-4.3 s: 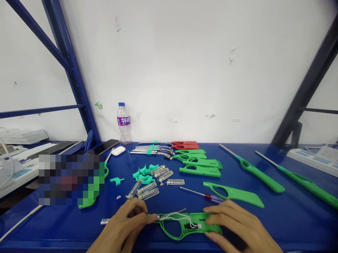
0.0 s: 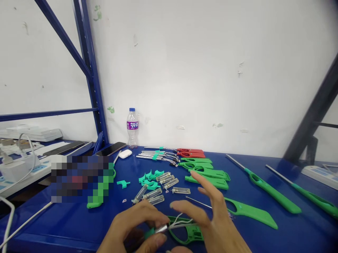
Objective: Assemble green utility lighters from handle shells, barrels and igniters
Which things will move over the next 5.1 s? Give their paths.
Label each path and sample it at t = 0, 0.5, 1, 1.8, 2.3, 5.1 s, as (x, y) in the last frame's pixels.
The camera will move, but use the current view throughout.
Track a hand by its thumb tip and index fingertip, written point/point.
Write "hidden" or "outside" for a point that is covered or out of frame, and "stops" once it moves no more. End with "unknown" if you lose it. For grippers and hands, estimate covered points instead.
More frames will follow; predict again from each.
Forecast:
green lighter handle shell: (192, 231) (174, 220) (181, 232) (179, 232) (179, 233) (201, 238)
metal barrel with wired igniter: hidden (153, 249) (150, 234) (146, 218) (146, 219) hidden
right hand: (172, 234)/(174, 205) (174, 234)/(167, 232) (178, 215)/(173, 227) (177, 211)/(168, 220) (172, 215)/(168, 223) (206, 223)/(201, 228)

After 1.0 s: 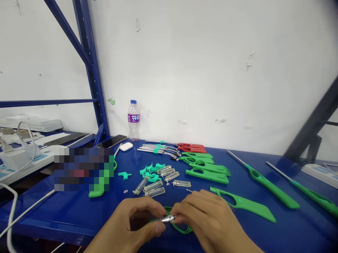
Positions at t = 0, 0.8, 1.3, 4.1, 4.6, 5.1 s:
green lighter handle shell: (182, 223) (179, 223) (179, 223) (201, 230) (197, 230) (198, 230)
metal barrel with wired igniter: (152, 224) (147, 209) (147, 210) hidden hidden (147, 218)
left hand: (168, 225)/(167, 221) (154, 209)/(163, 209) (153, 209)/(165, 209) unknown
right hand: (180, 207)/(175, 218) (177, 203)/(169, 211) (172, 207)/(169, 214) (207, 215)/(201, 220) (202, 229)/(201, 233) (203, 229)/(200, 231)

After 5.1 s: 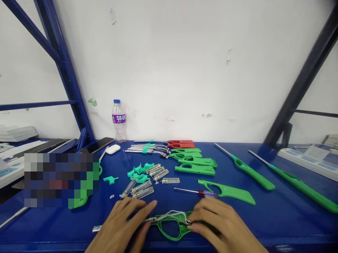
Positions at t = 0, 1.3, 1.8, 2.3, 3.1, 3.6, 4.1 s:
teal plastic trigger: hidden (157, 207) (157, 211) (158, 215) (171, 219) (178, 221) (178, 219)
left hand: (144, 220)/(153, 205) (144, 216)/(154, 212) unknown

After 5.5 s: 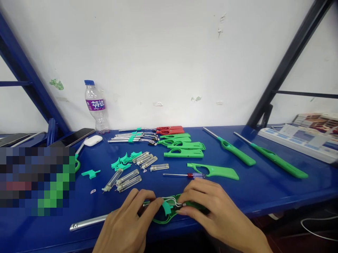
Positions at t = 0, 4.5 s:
metal barrel with wired igniter: (112, 216) (103, 226)
left hand: (136, 212)/(161, 197) (155, 216)/(159, 202)
right hand: (178, 210)/(179, 207) (172, 206)/(177, 211)

